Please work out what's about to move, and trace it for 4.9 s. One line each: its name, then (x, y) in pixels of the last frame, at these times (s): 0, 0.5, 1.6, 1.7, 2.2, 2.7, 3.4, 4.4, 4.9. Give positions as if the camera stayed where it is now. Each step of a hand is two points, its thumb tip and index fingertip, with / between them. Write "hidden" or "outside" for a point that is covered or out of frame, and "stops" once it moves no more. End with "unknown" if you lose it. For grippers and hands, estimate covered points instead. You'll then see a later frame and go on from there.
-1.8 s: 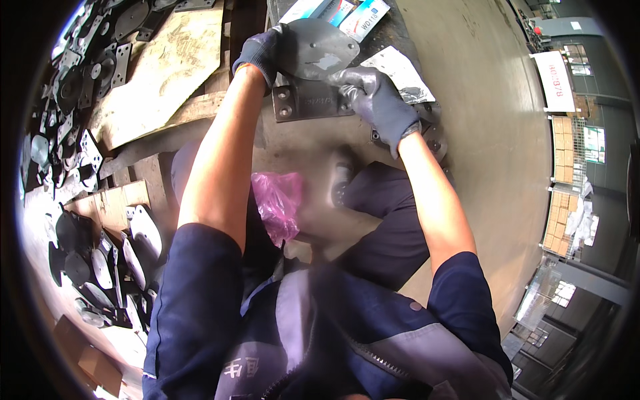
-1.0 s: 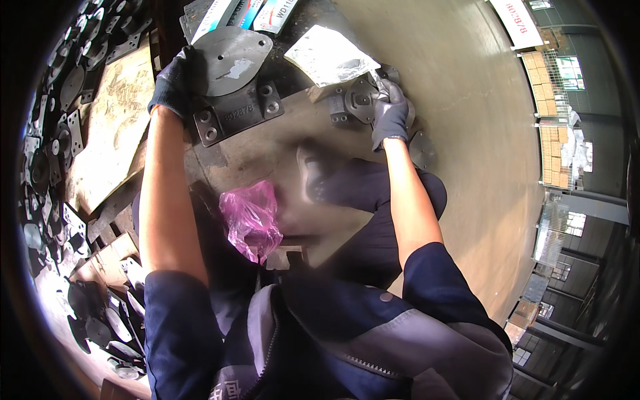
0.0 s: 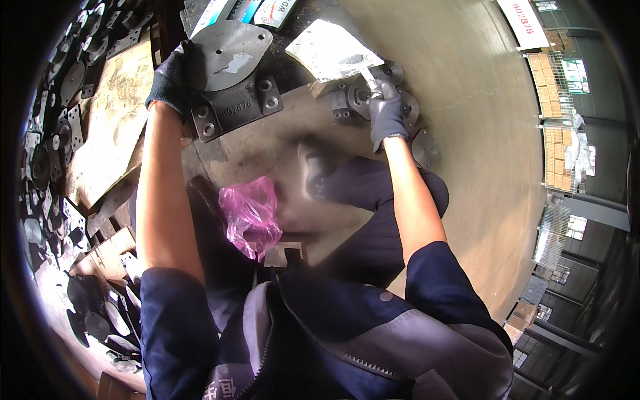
dark metal mount with oval plate: (222, 56) (227, 55) (245, 47) (244, 47) (241, 48) (235, 51) stops
thin metal scraper blade: (369, 78) (347, 86) (250, 68) (248, 72) (232, 82) (261, 74) (267, 64) (256, 76) (249, 76)
left hand: (182, 46)/(193, 45) (186, 45)/(199, 46) (204, 40)/(206, 49) (201, 41)/(204, 50) (204, 41)/(204, 51) (192, 45)/(199, 56) stops
right hand: (374, 88)/(371, 82) (358, 94)/(355, 91) (271, 91)/(266, 71) (267, 98)/(263, 77) (252, 103)/(245, 92) (273, 100)/(271, 84) (292, 87)/(281, 67) (277, 105)/(269, 83) (272, 101)/(262, 80)

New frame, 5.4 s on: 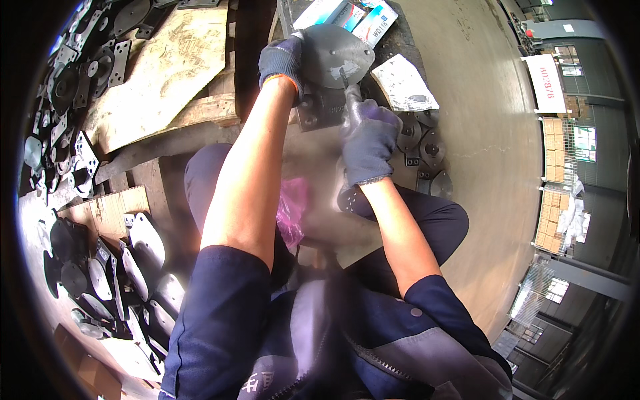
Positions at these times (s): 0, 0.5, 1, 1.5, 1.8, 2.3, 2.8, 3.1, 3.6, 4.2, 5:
thin metal scraper blade: (345, 79) (333, 86) (344, 81) (341, 78) (349, 77) (366, 75) (348, 77) (363, 80) (349, 81) (345, 85) (357, 73)
right hand: (354, 112)/(356, 93) (351, 107)/(345, 107) (357, 102)/(361, 104) (351, 94)/(360, 103) (356, 94)/(360, 99) (379, 94)/(380, 92) (376, 107)/(376, 96) (372, 98)/(374, 91) (368, 109)/(363, 90) (365, 113)/(361, 91) (373, 108)/(372, 90)

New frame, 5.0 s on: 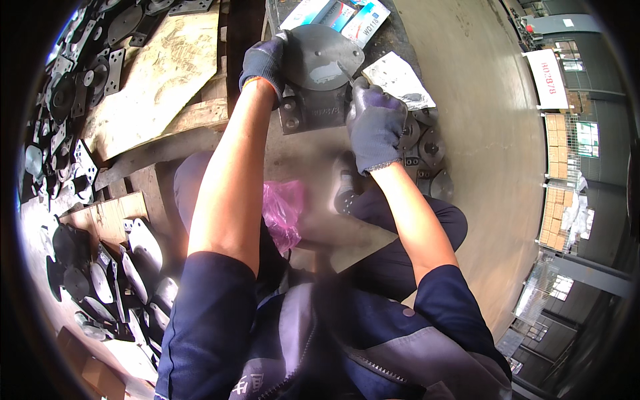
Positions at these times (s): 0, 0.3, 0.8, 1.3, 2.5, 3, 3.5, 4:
dark metal mount with oval plate: (320, 57) (321, 57) (319, 56) (320, 56) (313, 74) (313, 62) (316, 61) (309, 62)
thin metal scraper blade: (346, 73) (332, 88) (325, 87) (335, 82) (368, 51) (358, 44) stops
left hand: (284, 35)/(283, 43) (285, 35)/(286, 45) (291, 37)/(285, 46) (290, 35)/(287, 44) (280, 74)/(280, 72) (285, 52)/(285, 60) (316, 37)/(287, 36) (261, 55)/(256, 55)
right hand: (363, 109)/(362, 90) (346, 113)/(342, 93) (345, 104)/(345, 101) (351, 107)/(344, 95) (368, 70)/(355, 60) (358, 64)/(350, 51) stops

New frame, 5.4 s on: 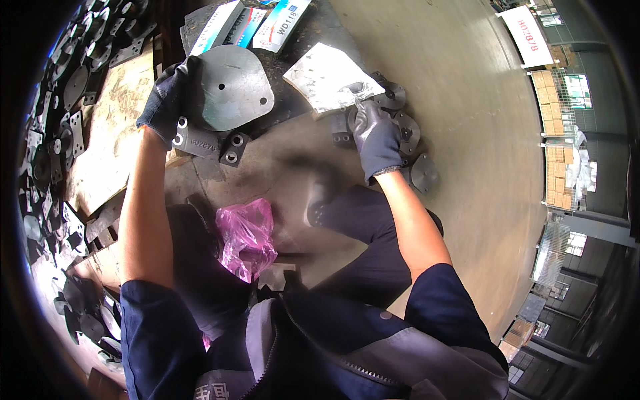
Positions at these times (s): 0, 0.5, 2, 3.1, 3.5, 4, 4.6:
dark metal mount with oval plate: (225, 88) (224, 88) (237, 84) stops
thin metal scraper blade: (356, 100) (349, 98) (240, 59) (242, 66) (254, 68) (246, 67) (258, 69)
left hand: (193, 58)/(201, 71) (194, 59)/(200, 71) (210, 52)/(212, 62) stops
right hand: (362, 114)/(366, 109) (357, 115)/(356, 113) (279, 58)/(250, 54) (278, 66)/(250, 61) (291, 91)/(275, 75) (277, 84)/(259, 68) (294, 72)/(276, 62)

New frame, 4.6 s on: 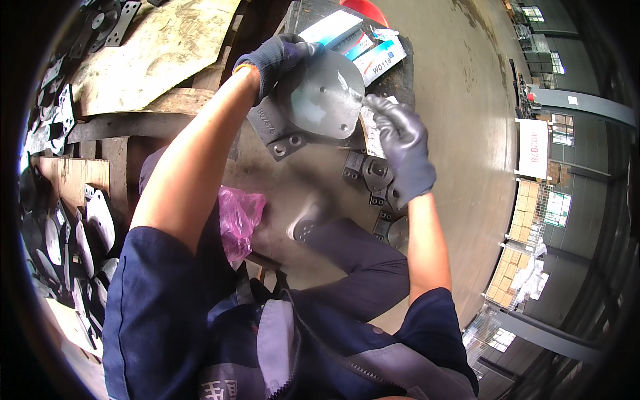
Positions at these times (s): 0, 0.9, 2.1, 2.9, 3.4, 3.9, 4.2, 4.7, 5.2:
thin metal scraper blade: (356, 96) (352, 88) (373, 95) (346, 110) (320, 103) (330, 94) (333, 89) (334, 87) (323, 82)
left hand: (320, 48)/(312, 56) (319, 47)/(310, 55) (311, 44)/(305, 54) (291, 121)/(289, 115) (281, 101)/(284, 100) (283, 86)/(288, 93) (294, 77)/(297, 94) stops
right hand: (382, 118)/(374, 102) (382, 85)/(368, 80) (400, 106)/(385, 100) (335, 137)/(338, 128) (316, 130)/(319, 125) (321, 116)/(330, 110) (322, 110)/(335, 104) (327, 106)/(328, 107) (317, 108)/(325, 102)

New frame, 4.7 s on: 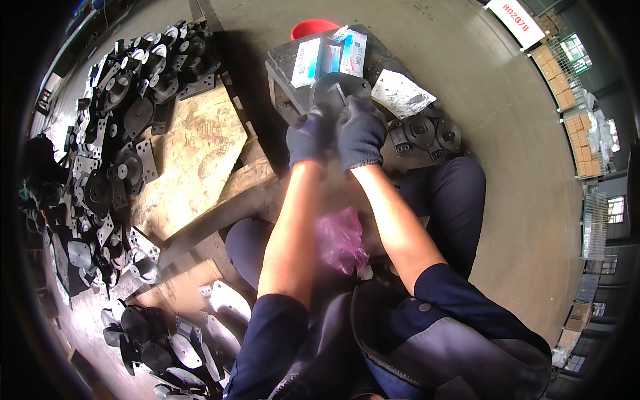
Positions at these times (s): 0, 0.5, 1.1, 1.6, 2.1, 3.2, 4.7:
thin metal scraper blade: (341, 94) (331, 96) (338, 92) (364, 86) (372, 101) (335, 97) (329, 105)
right hand: (346, 109)/(348, 109) (341, 114)/(343, 107) (342, 106)/(346, 108) (369, 105)/(369, 104) (372, 120)/(371, 114) (342, 120)/(342, 117) (350, 123)/(355, 116)

